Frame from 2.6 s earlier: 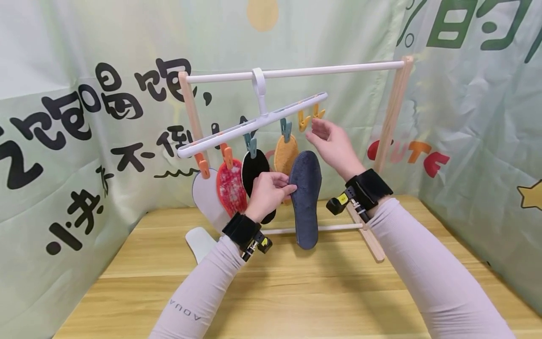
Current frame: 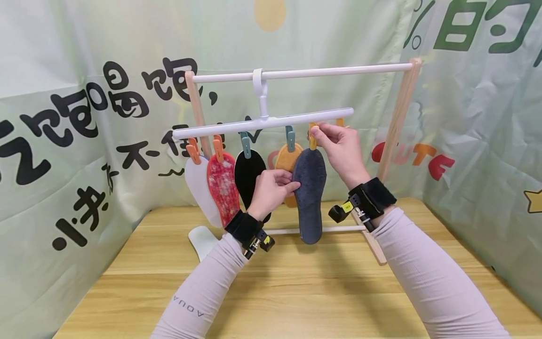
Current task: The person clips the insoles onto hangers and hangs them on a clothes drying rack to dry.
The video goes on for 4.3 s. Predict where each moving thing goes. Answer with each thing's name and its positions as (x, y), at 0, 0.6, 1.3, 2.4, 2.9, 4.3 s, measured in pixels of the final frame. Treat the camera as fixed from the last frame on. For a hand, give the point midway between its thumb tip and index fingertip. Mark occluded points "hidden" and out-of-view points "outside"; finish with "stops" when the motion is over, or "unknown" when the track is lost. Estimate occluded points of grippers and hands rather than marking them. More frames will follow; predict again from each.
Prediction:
dark blue insole: (309, 195) (312, 194) (312, 191) (308, 189) (306, 186) (307, 174)
left hand: (302, 183) (304, 181) (305, 179) (301, 179) (297, 184) (276, 204)
right hand: (316, 127) (316, 127) (315, 128) (313, 132) (317, 138) (324, 157)

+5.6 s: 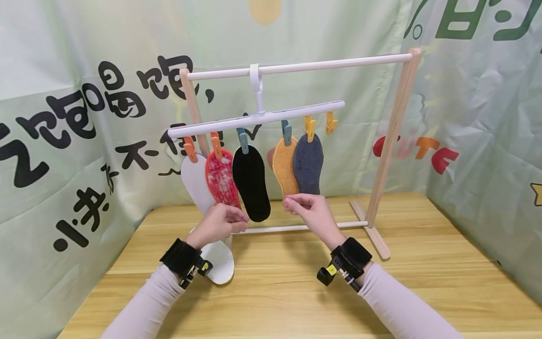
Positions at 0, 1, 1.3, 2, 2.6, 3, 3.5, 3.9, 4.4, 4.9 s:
white insole: (217, 259) (217, 259) (217, 259) (215, 259) (213, 260) (214, 259) (214, 260) (217, 261) (221, 264) (225, 266)
left hand: (251, 226) (234, 242) (231, 246) (227, 251) (227, 252) (228, 252) (229, 253) (233, 254) (236, 256) (239, 258)
right hand: (289, 200) (256, 245) (251, 251) (239, 269) (234, 279) (234, 280) (236, 279) (242, 278) (250, 275) (256, 271)

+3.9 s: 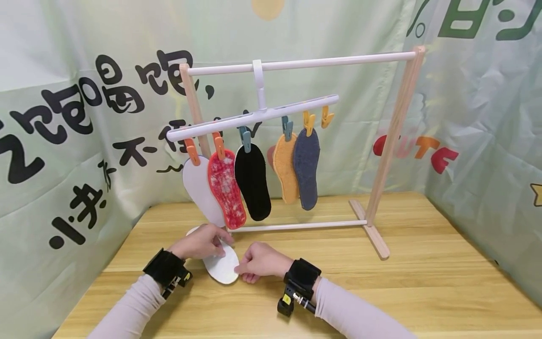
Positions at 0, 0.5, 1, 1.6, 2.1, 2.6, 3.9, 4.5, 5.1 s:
white insole: (218, 261) (222, 263) (227, 265) (231, 267) (234, 269) (237, 269) (236, 271) (236, 273) (241, 276)
left hand: (233, 252) (236, 255) (238, 257) (242, 257) (246, 258) stops
right hand: (242, 276) (250, 274) (256, 270) (265, 266) (271, 260) (275, 255) (276, 262) (277, 267) (281, 263)

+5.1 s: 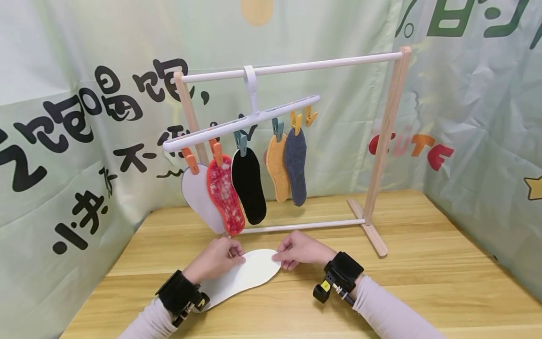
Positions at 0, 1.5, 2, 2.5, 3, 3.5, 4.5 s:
white insole: (240, 277) (254, 258) (261, 250) (270, 239) (275, 229) (280, 224) (293, 215)
left hand: (246, 262) (259, 239) (263, 232) (268, 222) (272, 216) (275, 213) (287, 208)
right hand: (280, 263) (288, 238) (287, 235) (286, 235) (288, 231) (293, 225) (307, 215)

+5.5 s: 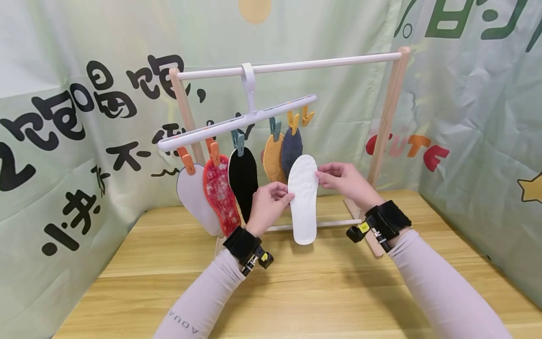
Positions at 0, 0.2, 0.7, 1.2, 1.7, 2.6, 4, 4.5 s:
white insole: (303, 200) (304, 197) (307, 195) (310, 194) (311, 193) (314, 193) (321, 186) (321, 182)
left hand: (297, 194) (299, 192) (302, 190) (305, 189) (307, 188) (309, 189) (315, 184) (315, 180)
right hand: (321, 174) (322, 162) (323, 134) (317, 118) (314, 114) (320, 118) (325, 120) (323, 123)

